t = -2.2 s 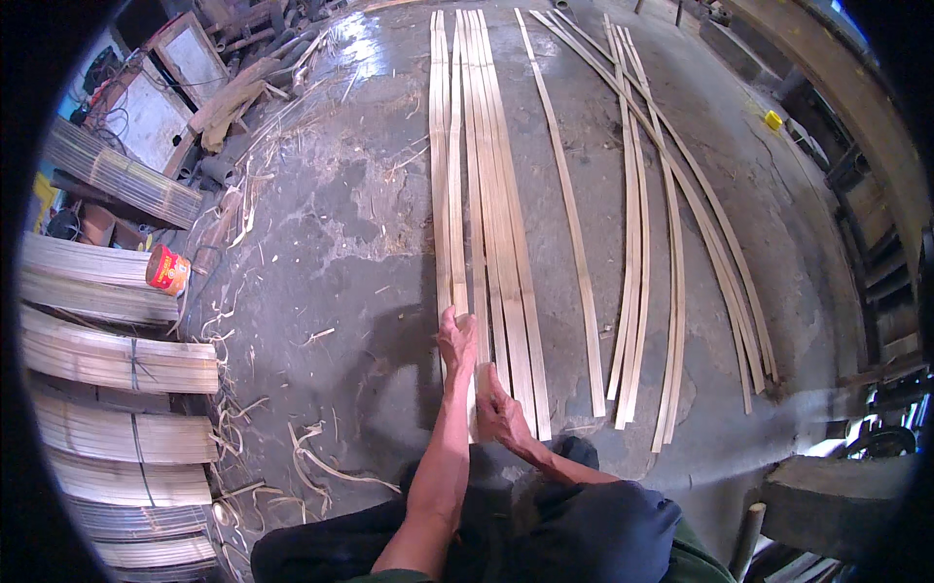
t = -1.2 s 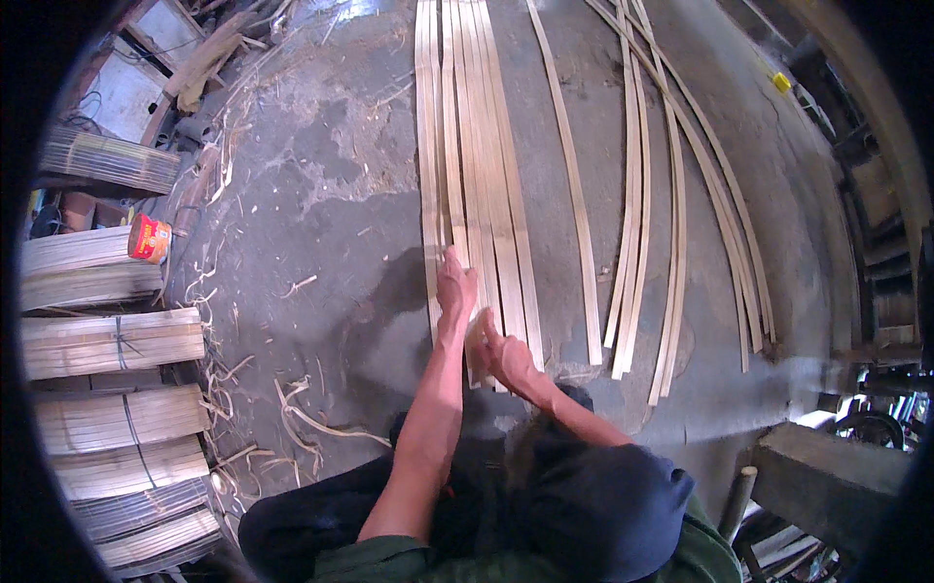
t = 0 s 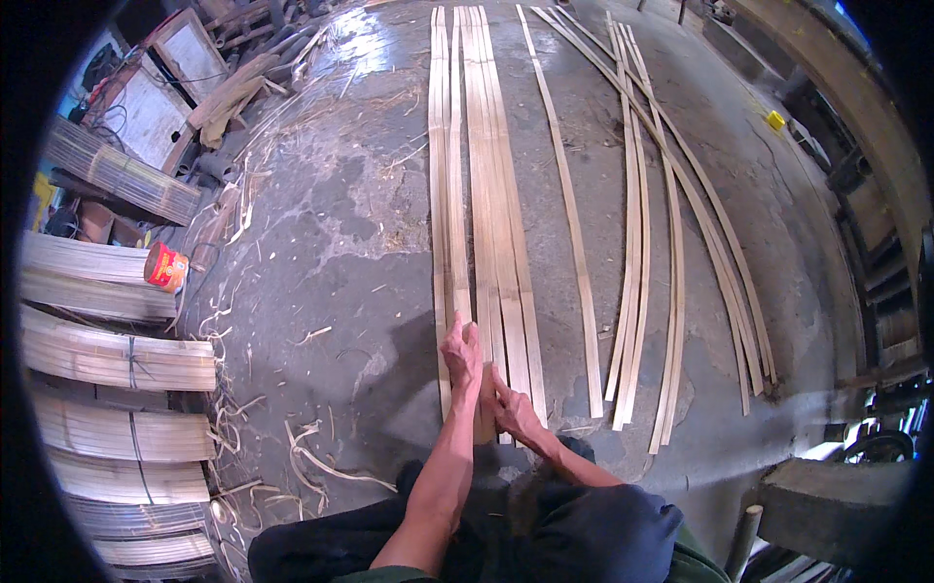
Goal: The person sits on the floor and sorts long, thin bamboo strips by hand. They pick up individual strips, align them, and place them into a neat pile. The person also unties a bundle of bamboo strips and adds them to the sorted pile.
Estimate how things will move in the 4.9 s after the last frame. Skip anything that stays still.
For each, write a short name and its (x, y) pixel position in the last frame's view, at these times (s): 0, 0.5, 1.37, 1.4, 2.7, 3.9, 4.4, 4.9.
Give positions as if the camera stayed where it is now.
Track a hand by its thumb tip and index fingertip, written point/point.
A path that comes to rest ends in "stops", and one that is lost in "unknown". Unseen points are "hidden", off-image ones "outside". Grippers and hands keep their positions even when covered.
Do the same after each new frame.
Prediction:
long bamboo strip: (455, 204) (464, 207) (429, 177) (427, 174) (384, 217) stops
long bamboo strip: (569, 201) (569, 201) (573, 201) (573, 201) (563, 203) (500, 195) (448, 203) (452, 214)
left hand: (474, 326)/(458, 312) (483, 330)/(468, 317) (455, 300)/(437, 288) (449, 299)/(430, 288) (510, 271)/(505, 262) (410, 283)/(415, 265) (466, 364)/(469, 340) (474, 349)/(465, 321)
right hand: (489, 397)/(497, 362) (494, 399)/(499, 366) (591, 371)/(602, 354) (591, 370)/(602, 352) (570, 374)/(574, 356) (512, 371)/(524, 345) (476, 382)/(489, 359) (476, 399)/(491, 368)

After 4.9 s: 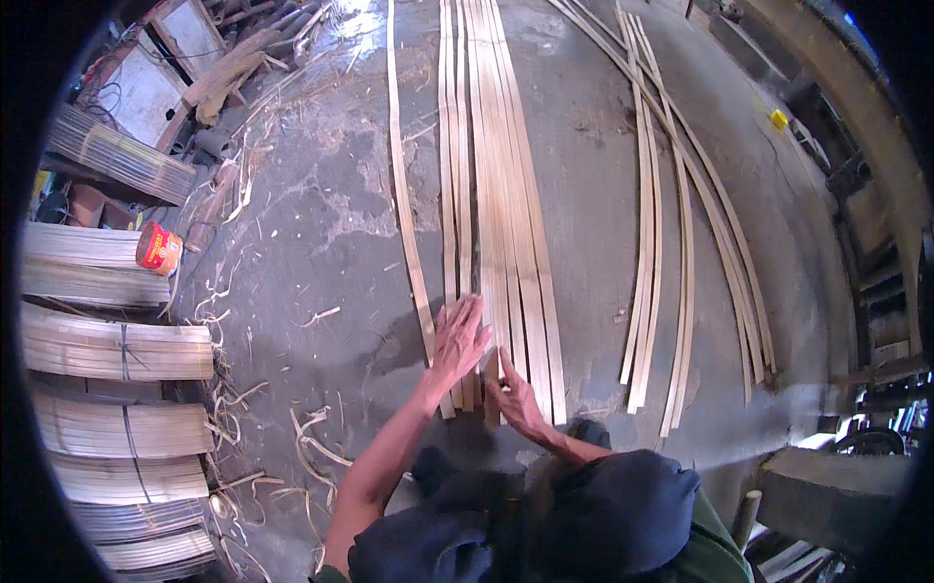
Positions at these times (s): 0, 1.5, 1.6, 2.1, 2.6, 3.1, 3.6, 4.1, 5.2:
long bamboo strip: (466, 189) (466, 189) (466, 189) (460, 190) (463, 195) (470, 193) (471, 190) (462, 164) (462, 164)
long bamboo strip: (455, 189) (455, 189) (455, 189) (455, 189) (455, 189) (455, 189) (455, 189) (455, 189) (440, 162)
long bamboo strip: (447, 189) (447, 189) (447, 189) (447, 189) (447, 189) (447, 189) (447, 189) (447, 189) (430, 164)
left hand: (486, 332)/(476, 302) (505, 340)/(497, 312) (492, 331)/(481, 309) (468, 325)/(456, 313) (472, 319)/(464, 312) (469, 336)/(469, 312) (468, 318)/(455, 299) (479, 324)/(466, 301) (455, 323)/(435, 305)
right hand: (488, 383)/(502, 350) (512, 366)/(519, 336) (507, 369)/(508, 342) (475, 375)/(476, 349) (475, 364)/(476, 359) (479, 367)/(489, 336) (475, 373)/(479, 348) (477, 381)/(478, 354) (456, 365)/(452, 366)

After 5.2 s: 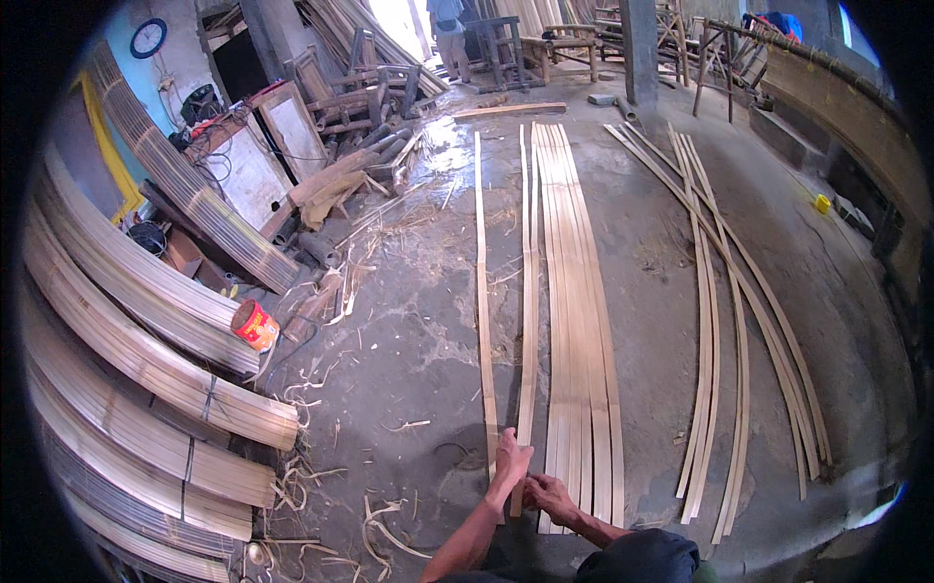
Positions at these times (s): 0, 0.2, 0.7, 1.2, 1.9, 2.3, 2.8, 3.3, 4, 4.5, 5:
long bamboo strip: (534, 306) (534, 309) (550, 324) (548, 329) (560, 360) (555, 351) (563, 344) (557, 347) (605, 340) (661, 331) (678, 330)
long bamboo strip: (525, 306) (525, 308) (521, 319) (538, 325) (542, 351) (538, 346) (539, 336) (531, 336) (538, 330) stops
left hand: (536, 445)/(520, 428) (530, 441)/(526, 435) (517, 435)/(512, 433) (533, 450)/(526, 448) (540, 452)/(525, 448) (539, 452)/(524, 448) (533, 453)/(519, 435) (530, 453)/(516, 434) (555, 457)/(543, 431) (609, 497)/(618, 470) (613, 492)/(614, 463)
right hand: (533, 481)/(528, 482) (528, 482)/(523, 490) (544, 464)/(558, 447) (538, 487)/(555, 463) (540, 494)/(545, 468) (544, 497)/(544, 475) (541, 493)/(548, 465) (544, 493)/(556, 467) (592, 477)/(605, 451) (624, 487)/(635, 465) (626, 488)/(634, 466)

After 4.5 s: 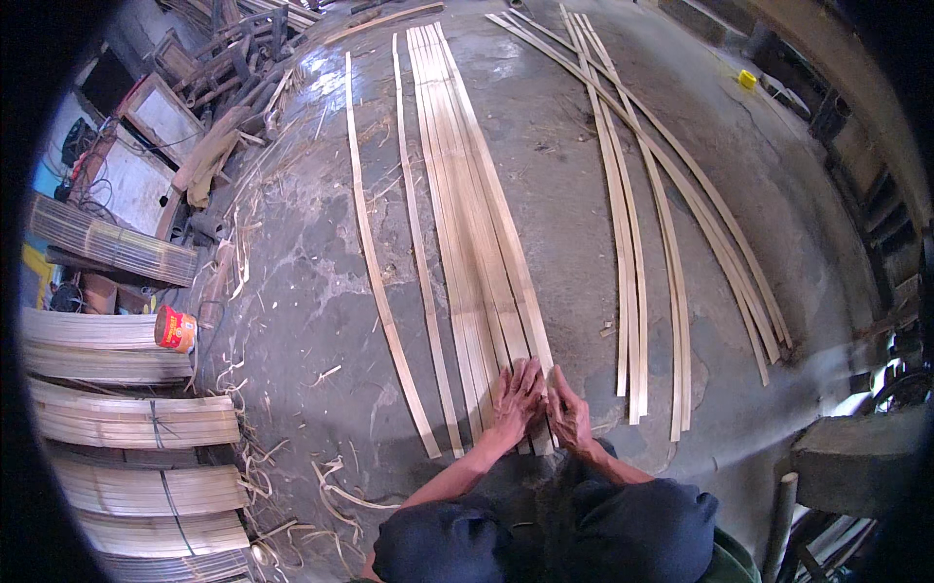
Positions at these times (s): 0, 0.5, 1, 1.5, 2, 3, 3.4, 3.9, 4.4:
long bamboo strip: (505, 222) (511, 222) (514, 229) (517, 231) (492, 230) (494, 227) (505, 241) (507, 244) (484, 215)
long bamboo strip: (416, 236) (416, 236) (416, 236) (416, 236) (416, 236) (431, 240) (435, 254) (432, 259) (422, 234)
left hand: (543, 404)/(544, 374) (544, 398)/(537, 367) (542, 399)/(535, 365) (540, 397)/(539, 368) (451, 373)/(428, 359) (462, 364)/(445, 346) (463, 371)/(447, 353) stops
right hand: (553, 393)/(560, 367) (556, 394)/(560, 368) (557, 394)/(566, 368) (556, 396)/(566, 369) (528, 391)/(539, 363) (527, 385)/(538, 358) (535, 387)/(545, 362) (534, 385)/(547, 360) (526, 388)/(537, 358)

